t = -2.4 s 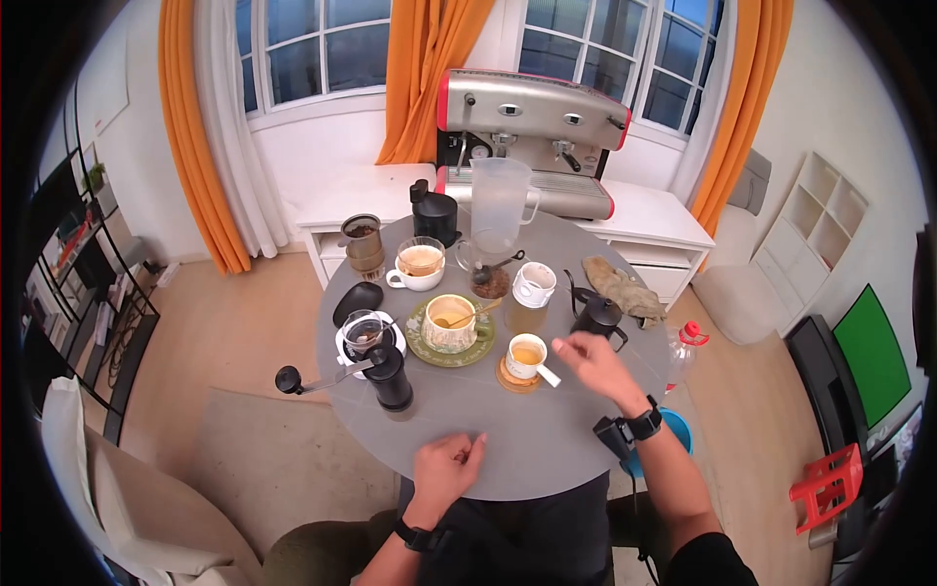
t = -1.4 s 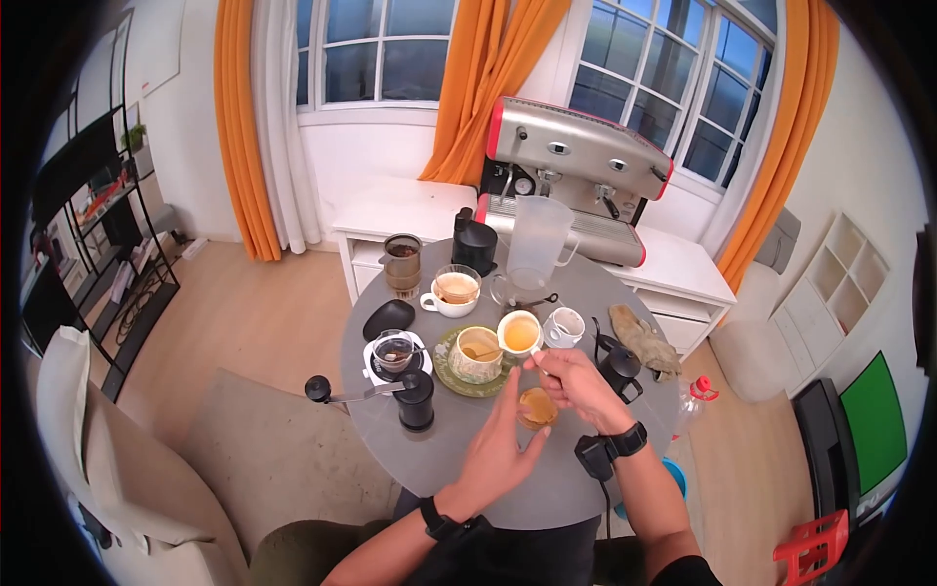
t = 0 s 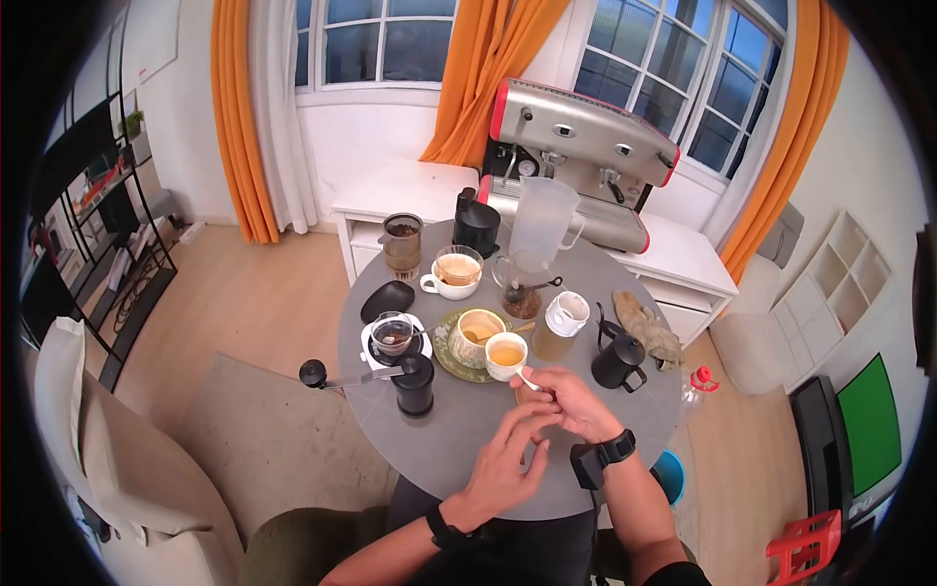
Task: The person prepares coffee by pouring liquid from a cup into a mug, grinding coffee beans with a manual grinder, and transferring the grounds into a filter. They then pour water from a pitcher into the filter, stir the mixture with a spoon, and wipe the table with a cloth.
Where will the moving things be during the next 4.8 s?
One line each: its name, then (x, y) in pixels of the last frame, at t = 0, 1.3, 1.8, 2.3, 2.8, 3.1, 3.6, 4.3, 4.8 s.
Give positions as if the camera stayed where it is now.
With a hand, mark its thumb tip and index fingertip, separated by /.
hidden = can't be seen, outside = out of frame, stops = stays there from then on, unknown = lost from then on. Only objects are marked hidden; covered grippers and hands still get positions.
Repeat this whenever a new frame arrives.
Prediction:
small white cup with straight handle: (507, 356) (518, 289) (526, 272) (522, 256) (499, 291) (502, 299) (563, 369) (553, 382) (553, 382)
left hand: (542, 445)/(552, 412) (537, 401)/(521, 340) (535, 389)/(530, 325) (530, 374)/(532, 317) (508, 398)/(522, 355) (509, 403)/(523, 356) (483, 452)/(490, 416) (479, 453)/(482, 425) (476, 452)/(479, 427)
right hand: (526, 367)/(513, 384) (527, 310)/(528, 321) (534, 296)/(537, 303) (529, 288)/(539, 293) (510, 323)/(525, 324) (517, 329)/(530, 331) (581, 383)/(565, 400) (595, 374)/(604, 388) (552, 321)/(583, 282)

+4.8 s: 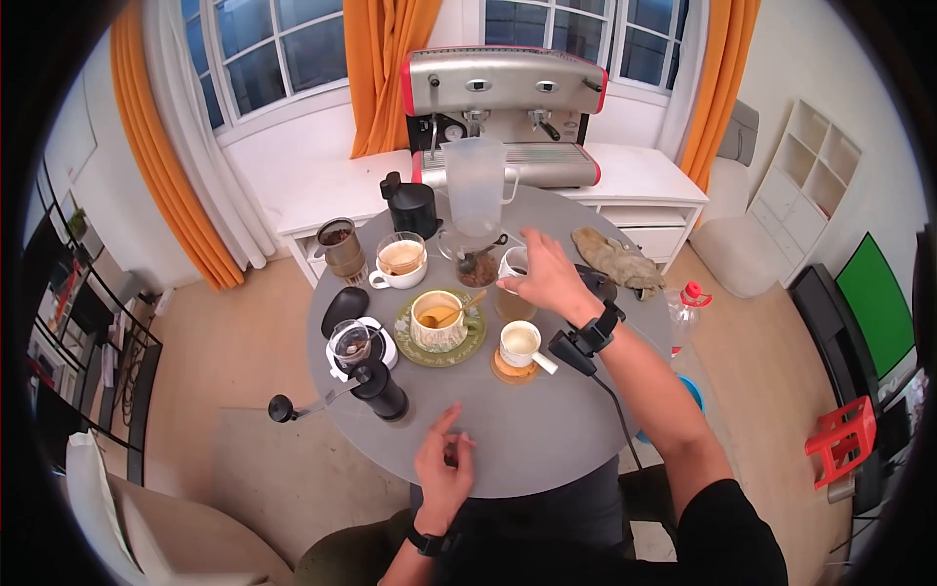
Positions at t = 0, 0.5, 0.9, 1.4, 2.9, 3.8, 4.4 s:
white coffee filter dripper: (515, 265) (523, 255) (526, 310) (524, 324) stops
left hand: (463, 438)/(457, 413) (463, 438)/(458, 415) (465, 437)/(458, 413) (463, 437)/(459, 411) (489, 454)/(486, 452) (480, 452)/(474, 453) (480, 454)/(475, 454)
right hand: (504, 283)/(526, 233) (512, 266)/(536, 207) (516, 325)/(530, 254) (542, 371)/(563, 324) (496, 393)/(499, 393) (364, 316)/(366, 316) (372, 310)/(370, 318)

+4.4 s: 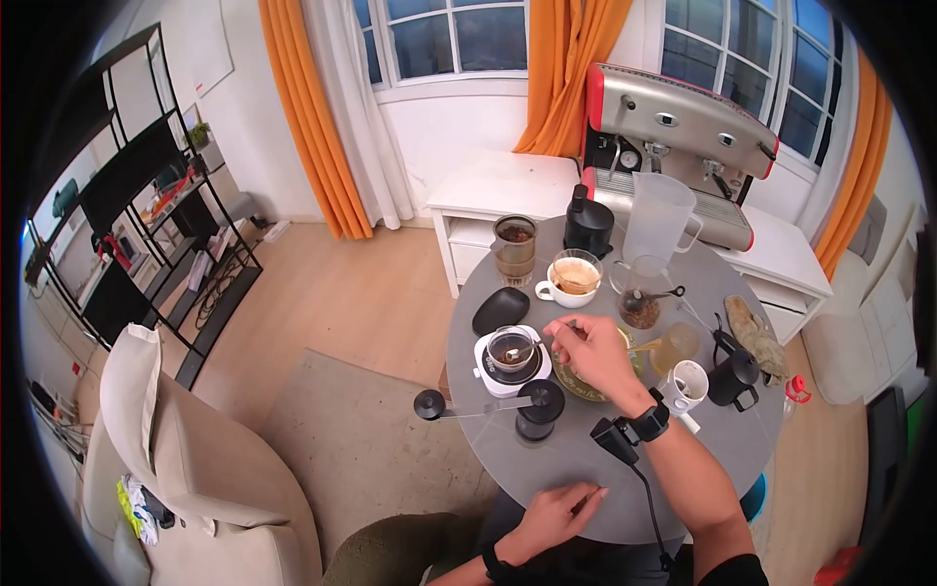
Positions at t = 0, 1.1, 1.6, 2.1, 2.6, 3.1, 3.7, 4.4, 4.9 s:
long metal spoon: (534, 344) (594, 333) (770, 375) (706, 360) (535, 350) hidden hidden hidden hidden
black gooseneck kettle: (732, 378) (732, 378) (732, 378) (732, 378) (732, 378) (732, 378) (735, 379) (776, 423) (776, 431)
left hand: (601, 496)/(595, 493) (603, 495)/(596, 494) (605, 492)/(597, 494) (605, 493)/(597, 494) (601, 492)/(594, 493) (602, 493)/(595, 495) (606, 492)/(597, 492) (711, 512)/(748, 454) (730, 504)/(774, 437)
right hand: (555, 328)/(546, 333) (632, 318)/(615, 325) (799, 384)/(784, 380) (731, 371)/(717, 362) (541, 353)/(538, 344) (742, 381)/(744, 371) (754, 390)/(744, 413) (806, 433)/(804, 462) (806, 432)/(804, 464)

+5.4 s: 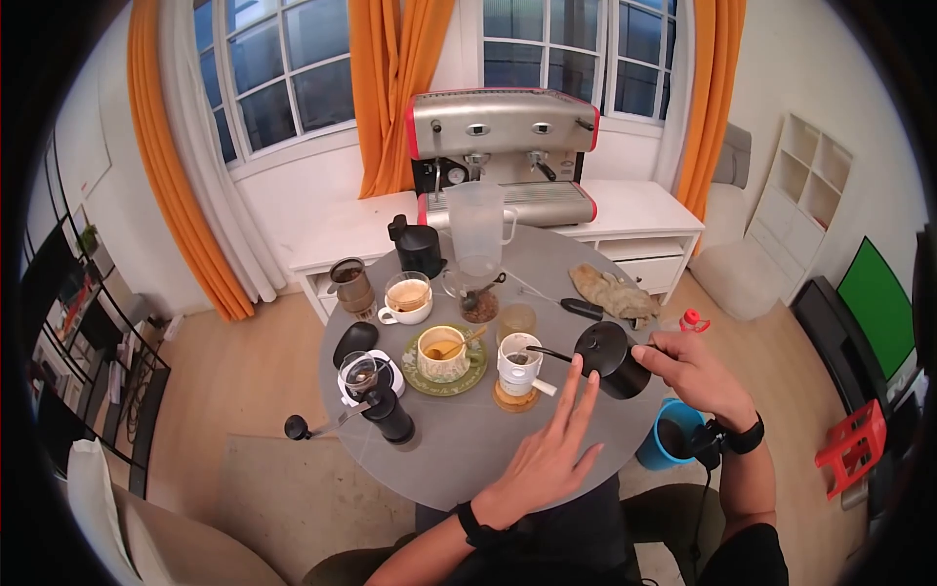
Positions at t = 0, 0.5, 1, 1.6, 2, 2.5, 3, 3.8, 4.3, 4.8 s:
black gooseneck kettle: (613, 360) (619, 361) (614, 359) (617, 361) (618, 361) (614, 379) (587, 345) (561, 335) stops
left hand: (597, 446)/(591, 369) (600, 449)/(591, 373) (601, 454)/(585, 373) (606, 456)/(587, 372) (607, 456)/(590, 371) (588, 455)/(586, 386) (473, 465)/(470, 474) (474, 464)/(464, 481) (473, 463)/(461, 481) (472, 461)/(467, 474)
right hand: (638, 349)/(659, 372) (640, 353)/(661, 372) (635, 356)/(660, 372) (639, 358)/(662, 376) (643, 359)/(664, 379) (651, 375)/(660, 402) (615, 344)/(617, 368) (600, 315)/(604, 304) (570, 313)/(572, 303) (604, 301)/(604, 279)

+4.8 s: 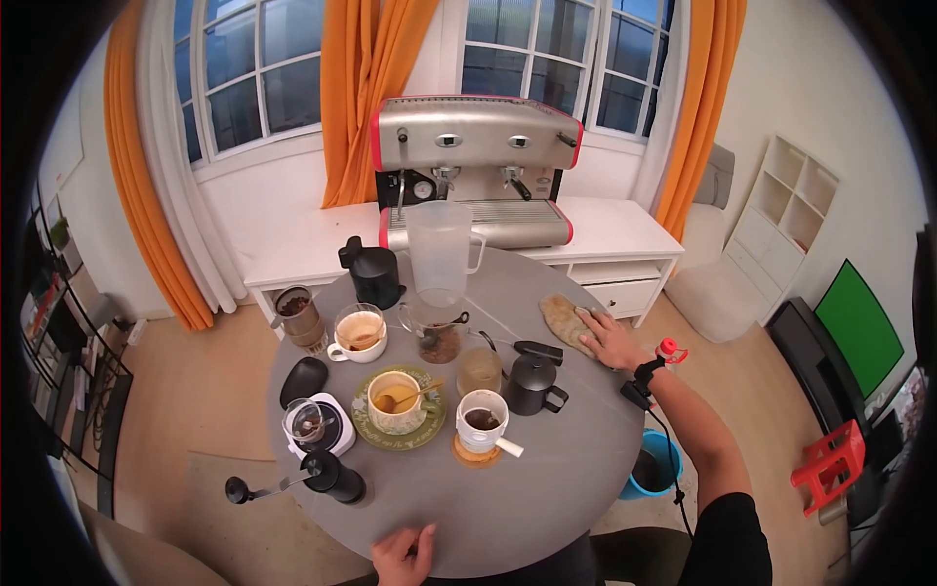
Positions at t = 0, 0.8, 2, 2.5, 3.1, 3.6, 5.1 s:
beige cloth: (575, 325) (510, 264) (609, 371) (571, 468) (457, 514) (446, 493) (628, 323)
left hand: (430, 528)/(425, 540) (423, 522)/(421, 536) (422, 526)/(416, 543) (384, 544)/(396, 555) (355, 572)/(374, 581) (334, 564)/(360, 577) (438, 534)/(431, 551)
right hand: (579, 339)/(580, 314) (501, 272)/(492, 261) (613, 383)/(616, 362) (570, 488)/(584, 457) (431, 526)/(438, 490) (407, 507)/(415, 476) (626, 313)/(629, 281)

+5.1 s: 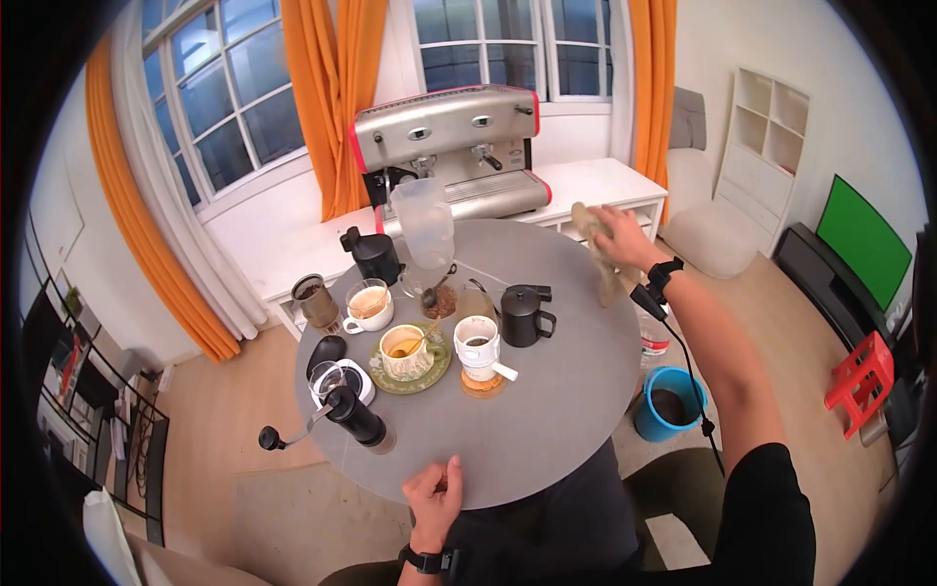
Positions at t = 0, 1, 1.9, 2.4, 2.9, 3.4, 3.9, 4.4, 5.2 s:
beige cloth: (602, 249) (573, 273) stops
right hand: (596, 239)/(593, 211) (590, 358)/(606, 369) stops

